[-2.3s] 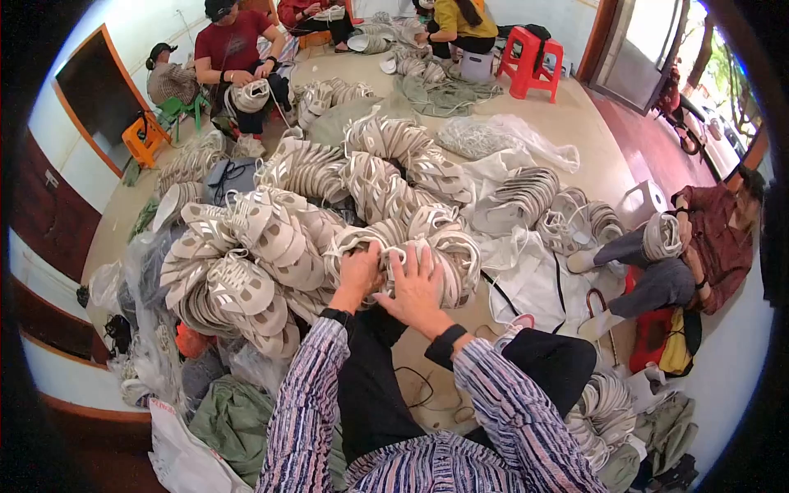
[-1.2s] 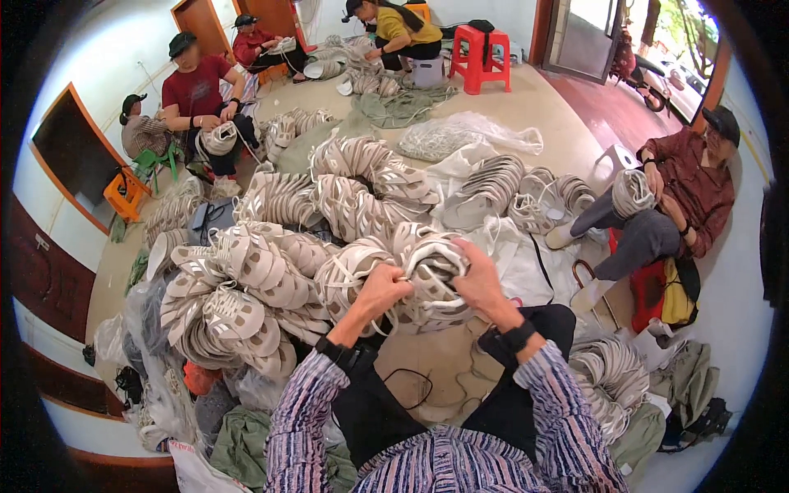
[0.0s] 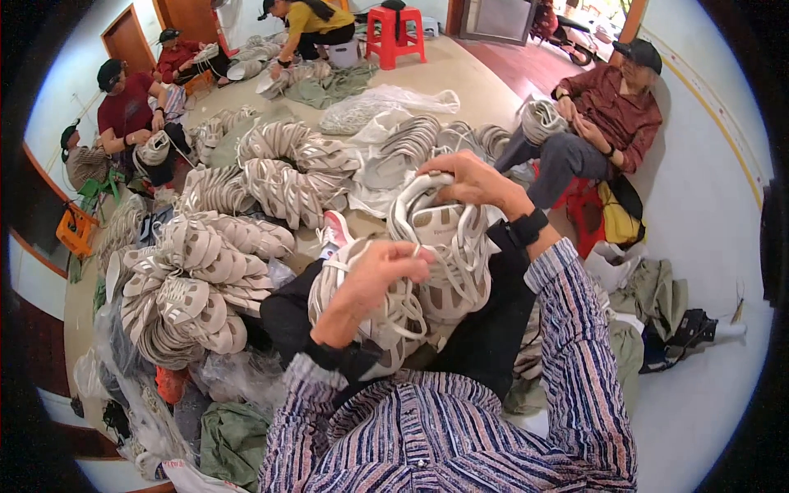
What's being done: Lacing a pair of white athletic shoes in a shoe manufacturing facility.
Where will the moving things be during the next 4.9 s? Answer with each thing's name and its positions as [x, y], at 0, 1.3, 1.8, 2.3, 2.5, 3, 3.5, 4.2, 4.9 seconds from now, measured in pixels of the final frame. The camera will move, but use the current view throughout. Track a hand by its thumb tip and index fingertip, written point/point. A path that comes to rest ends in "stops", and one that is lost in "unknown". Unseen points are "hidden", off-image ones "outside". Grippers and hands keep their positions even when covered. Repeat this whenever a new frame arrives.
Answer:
bundle of nested white and beige shoe uppers: [404, 281] [401, 280] [390, 283] [377, 293] [378, 292] [367, 291] [362, 295] [364, 290] [372, 290]
white shoelace: hidden hidden [371, 292] [371, 292] [371, 292] [371, 292] [364, 287] [379, 293] [389, 333]
left hand: [425, 268]/[432, 263] [390, 256]/[388, 233] [346, 275]/[360, 261] [349, 284]/[374, 265] [355, 280]/[376, 265] [357, 281]/[373, 260] [349, 302]/[346, 280] [367, 319]/[362, 313] [366, 281]/[358, 276]
right hand: [439, 198]/[424, 174] [419, 208]/[416, 193] [427, 203]/[415, 194] [398, 215]/[393, 204] [404, 217]/[398, 196] [404, 235]/[394, 216] [386, 277]/[387, 273] [398, 273]/[402, 268] [422, 384]/[423, 384]

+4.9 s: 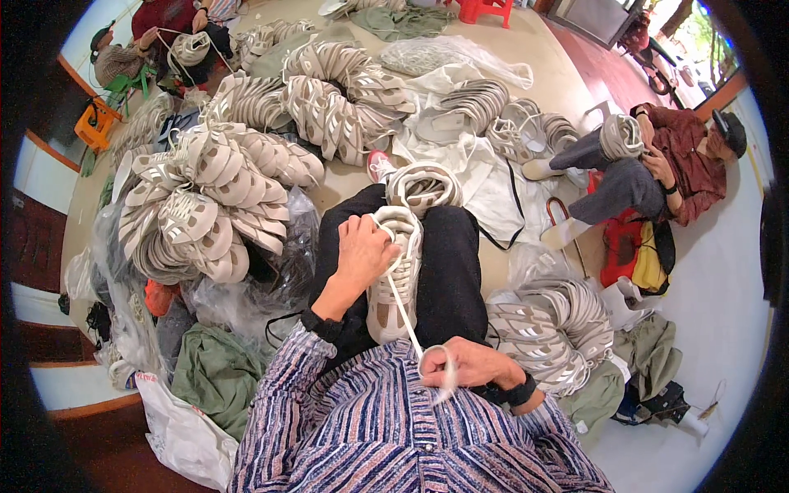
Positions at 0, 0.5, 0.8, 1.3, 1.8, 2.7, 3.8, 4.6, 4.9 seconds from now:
bundle of nested white and beige shoe uppers: [398, 261] [394, 261] [380, 260] [382, 252] [391, 249] [398, 262] [408, 257] [399, 262] [394, 262]
white shoelace: [404, 314] [421, 261] [401, 270] [406, 251] [387, 274] [415, 203] [411, 255] [368, 289] [300, 300]
left hand: [393, 246]/[386, 239] [357, 242]/[356, 239] [366, 259]/[359, 266] [393, 281]/[392, 287] [386, 268]/[382, 255] [393, 265]/[395, 255] [401, 306]/[394, 305] [335, 394]/[352, 386] [215, 331]/[234, 328]
right hand: [427, 382]/[426, 381] [432, 278]/[435, 260] [378, 296]/[380, 285] [397, 260]/[406, 262] [350, 339]/[343, 332] [549, 154]/[558, 125] [424, 279]/[422, 270] [410, 290]/[411, 291] [387, 256]/[395, 254]

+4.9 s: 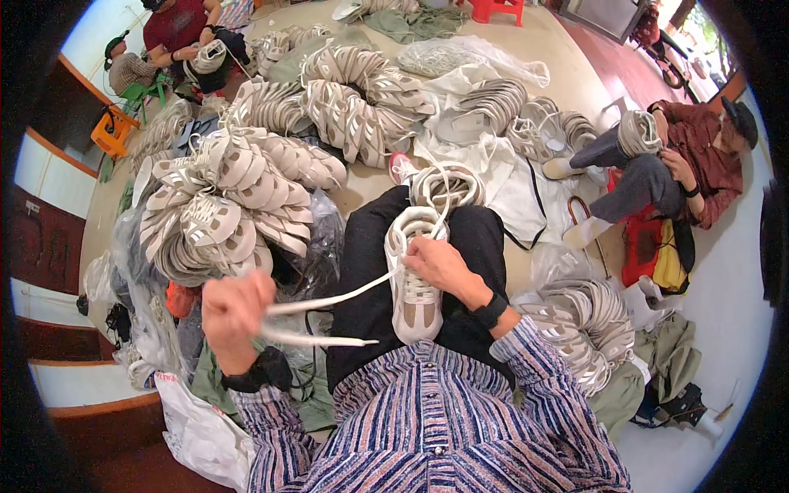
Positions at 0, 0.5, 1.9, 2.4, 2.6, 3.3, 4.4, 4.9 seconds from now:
bundle of nested white and beige shoe uppers: [417, 263] [409, 261] [408, 278] [408, 278] [408, 278] [429, 266] [416, 270] [420, 263]
white shoelace: [323, 302] [412, 270] [411, 280] [398, 268] [393, 255] [406, 264] [407, 266] [414, 267]
left hand: [238, 333]/[257, 330] [406, 254]/[395, 266] [360, 357]/[369, 353] [348, 254]/[356, 247] [367, 278]/[371, 280] [423, 264]/[413, 256] [426, 268]/[415, 262] [414, 273]/[411, 271]
right hand: [409, 257]/[417, 255] [423, 284]/[426, 285] [384, 360]/[386, 356] [414, 229]/[418, 241] [418, 115]/[427, 113] [459, 260]/[455, 254] [460, 258]/[457, 253] [422, 270]/[421, 263]

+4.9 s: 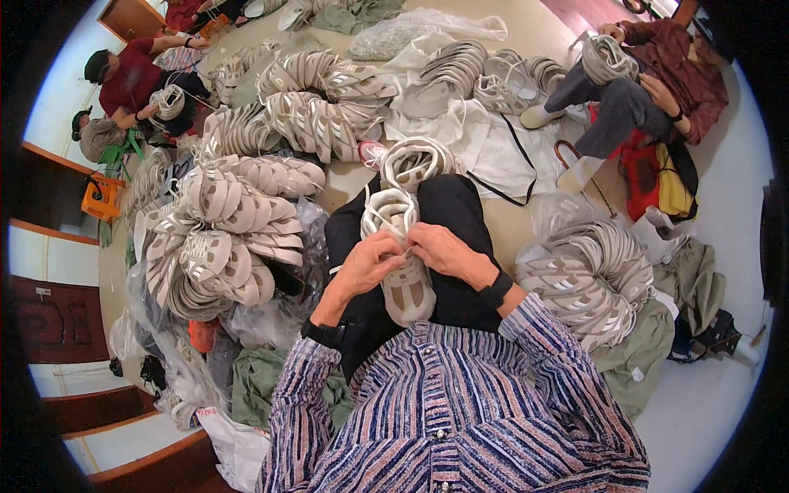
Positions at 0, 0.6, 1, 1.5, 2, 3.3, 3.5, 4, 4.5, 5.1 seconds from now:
white shoelace: [401, 250] [403, 261] [408, 270] [403, 277] [440, 292] [409, 252] [410, 249] [412, 246] stops
left hand: [401, 256]/[399, 255] [410, 255]/[399, 250] [405, 282]/[406, 290] [421, 306]/[417, 309] [382, 263]/[382, 256] [387, 259]/[379, 258] [398, 261]/[388, 256] [396, 261]/[386, 259] [400, 268]/[396, 264] [394, 255]/[396, 263]
right hand: [411, 251]/[408, 245] [429, 282]/[420, 276] [419, 262]/[414, 257] [435, 267]/[424, 254] [489, 250]/[490, 269] [414, 254]/[413, 247] [417, 256]/[416, 248] [419, 252]/[419, 246] [417, 252]/[415, 245] [397, 290]/[398, 287]

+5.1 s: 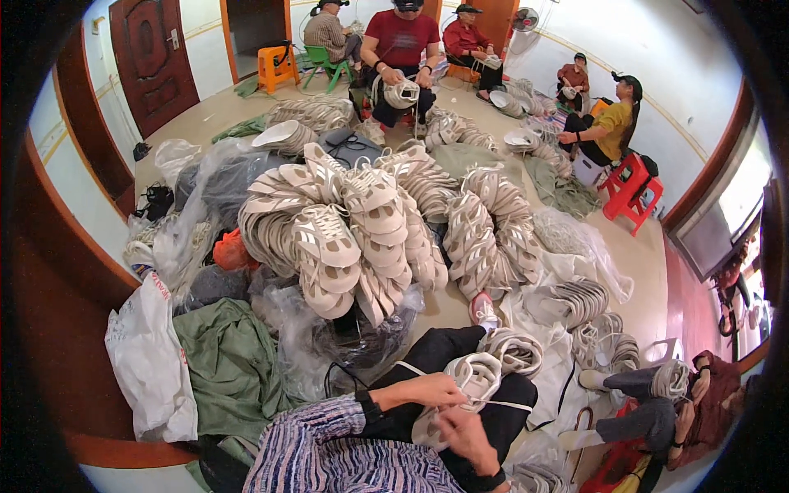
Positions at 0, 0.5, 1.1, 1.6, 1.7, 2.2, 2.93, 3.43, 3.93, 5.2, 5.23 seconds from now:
white shoelace: [462, 401] [456, 410] [447, 479] [407, 343] [401, 345] [455, 399] [453, 394] [452, 394] [462, 403] [451, 399] [451, 398]
left hand: [463, 401]/[453, 404] [438, 445]/[436, 441] [418, 473]/[427, 475] [326, 268]/[341, 264] [340, 289]/[343, 283] [453, 390]/[454, 380] [457, 375]/[457, 372] [445, 376]/[445, 366] [456, 405]/[466, 398] [444, 412]/[439, 409] [443, 419]/[438, 416]
right hand: [439, 421]/[439, 419] [470, 410]/[467, 402] outside [475, 424]/[473, 420] [472, 411]/[470, 408] [468, 404]/[475, 403] [464, 394]/[470, 392] [457, 396]/[464, 395] [465, 411]/[468, 410] [451, 407]/[448, 414] [452, 403]/[448, 410]

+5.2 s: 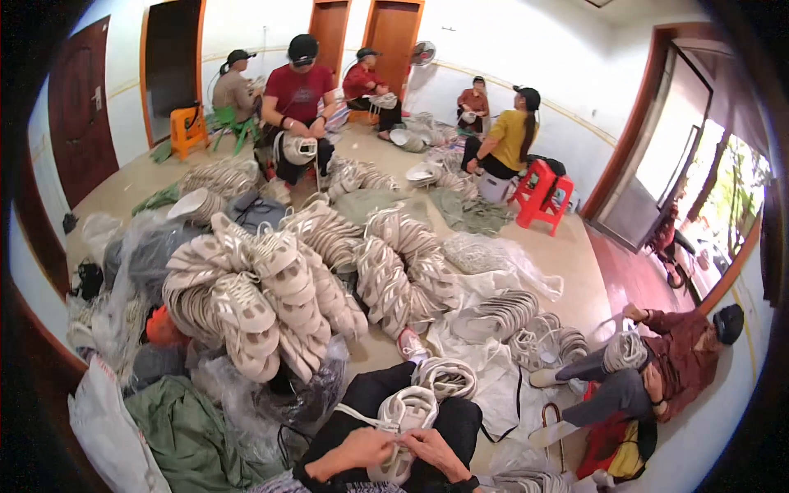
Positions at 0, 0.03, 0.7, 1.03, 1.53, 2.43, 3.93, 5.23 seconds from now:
white shoelace: [397, 434] [397, 433] [404, 444] [401, 445] [324, 372] [390, 422] [420, 461] [454, 456]
left hand: [395, 447]/[389, 446] [395, 453]/[390, 451] [402, 430]/[387, 436] [390, 455]/[392, 460] [238, 320]/[242, 316] [379, 414]/[382, 410] [422, 457]/[429, 446] [437, 461]/[439, 457]
right hand: [399, 441]/[400, 448] [399, 437]/[399, 445] outside outside [437, 435]/[435, 436] [416, 437]/[422, 435] outside/[417, 491] [495, 476]/[482, 481]

